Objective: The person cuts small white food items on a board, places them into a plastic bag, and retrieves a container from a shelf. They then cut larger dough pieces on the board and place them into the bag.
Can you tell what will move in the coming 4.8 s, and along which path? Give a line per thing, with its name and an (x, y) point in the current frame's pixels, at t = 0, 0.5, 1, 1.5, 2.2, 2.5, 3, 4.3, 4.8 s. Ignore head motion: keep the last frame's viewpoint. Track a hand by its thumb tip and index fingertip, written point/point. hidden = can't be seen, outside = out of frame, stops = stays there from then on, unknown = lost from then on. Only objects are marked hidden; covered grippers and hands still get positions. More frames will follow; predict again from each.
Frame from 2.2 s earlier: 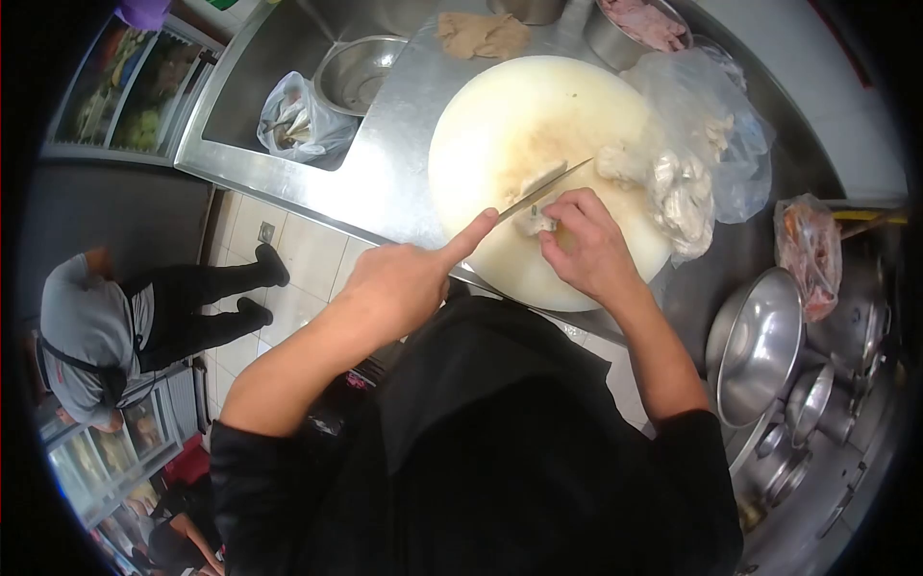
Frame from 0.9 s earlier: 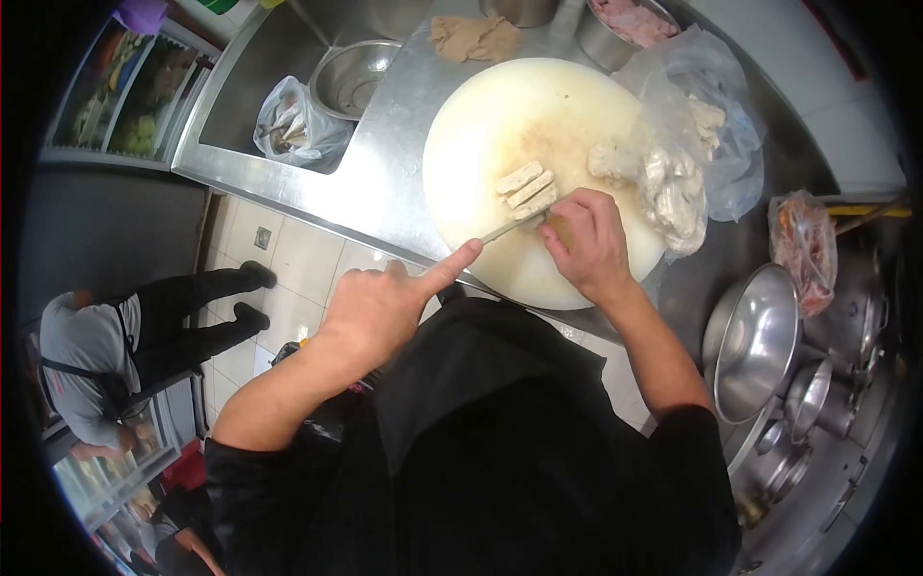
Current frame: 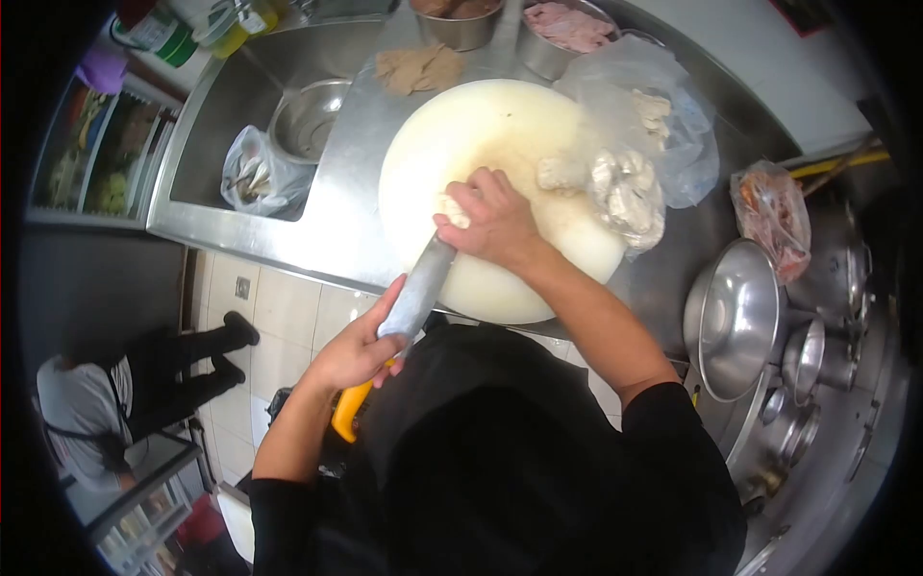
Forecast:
yellow-handled knife: (404, 317) (608, 204) (562, 112) (389, 262) (374, 297) (380, 305) (412, 298) (418, 273) (419, 269)
white dough piece: (456, 210) (687, 114) (641, 110) hidden hidden hidden hidden hidden hidden
white dough piece: (560, 173) (560, 173) (560, 173) (560, 173) (481, 208) (479, 210) (483, 205) (482, 223) (489, 227)
left hand: (400, 343)/(402, 280) (634, 207)/(627, 151) (595, 111)/(575, 70) (387, 292)/(385, 235) (365, 324)/(367, 267) (370, 332)/(376, 275) (407, 320)/(414, 259) (366, 348)/(399, 275) (371, 345)/(407, 276)
right hand: (446, 221)/(453, 194) (662, 101)/(670, 99) (607, 135)/(619, 98) (579, 220)/(569, 197) (488, 219)/(493, 191) (486, 225)/(490, 199) (483, 226)/(490, 201) (495, 245)/(490, 207) (500, 248)/(499, 209)

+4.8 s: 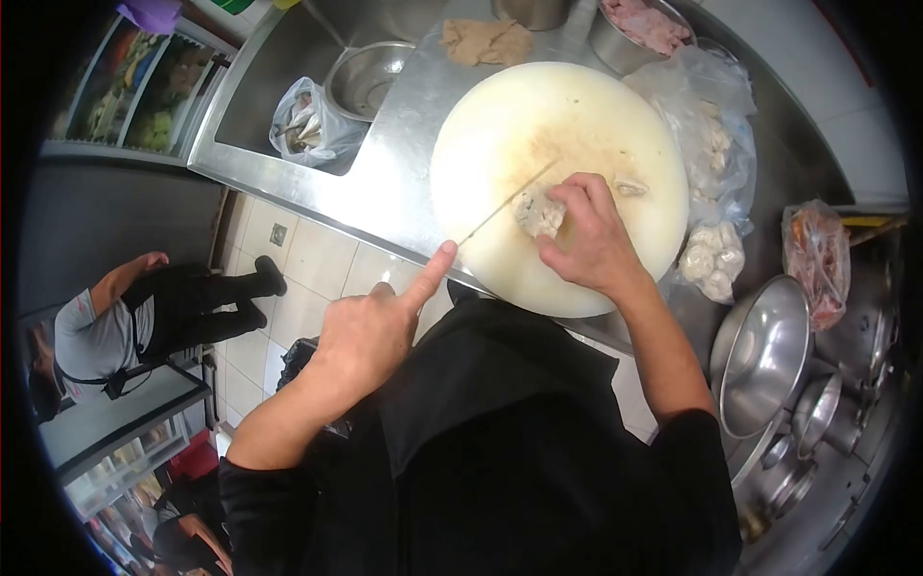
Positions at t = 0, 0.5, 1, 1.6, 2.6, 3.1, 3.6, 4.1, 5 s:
yellow-handled knife: (461, 242) (482, 233) (493, 241) (502, 226) (540, 251) (646, 144) (524, 171) (522, 169) hidden
white dough piece: (539, 212) (538, 206) (535, 195) (539, 193) (629, 153) (678, 114) hidden hidden hidden
small dough scrap: (630, 187) (630, 187) (630, 187) (630, 187) (630, 187) (630, 187) (630, 187) (730, 150) hidden
left hand: (399, 312)/(448, 247) (411, 304)/(463, 236) (423, 307)/(471, 237) (434, 286)/(480, 220) (531, 270)/(561, 200) (671, 145)/(652, 99) (497, 205)/(526, 137) (512, 223)/(513, 158) (689, 87)/(670, 67)
right hand: (548, 235)/(553, 194) (548, 230)/(556, 203) (551, 238)/(558, 215) (552, 242)/(564, 207) (635, 144)/(653, 140) (688, 124)/(702, 105) (697, 161)/(695, 146) (717, 149)/(723, 137) (751, 162)/(751, 167)

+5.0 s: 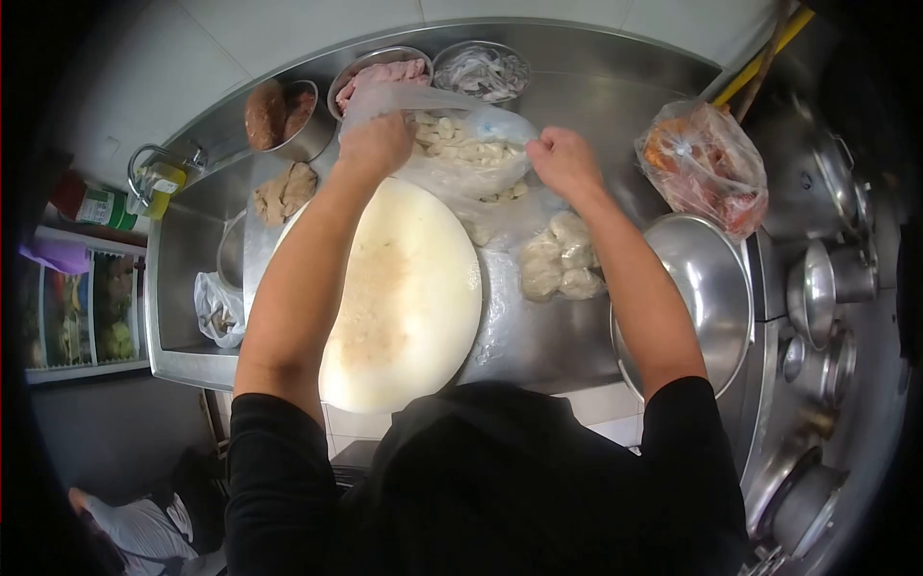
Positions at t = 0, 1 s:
left hand: (417, 133)/(400, 125) (373, 91)/(367, 99)
right hand: (525, 149)/(537, 148) (545, 106)/(545, 107)

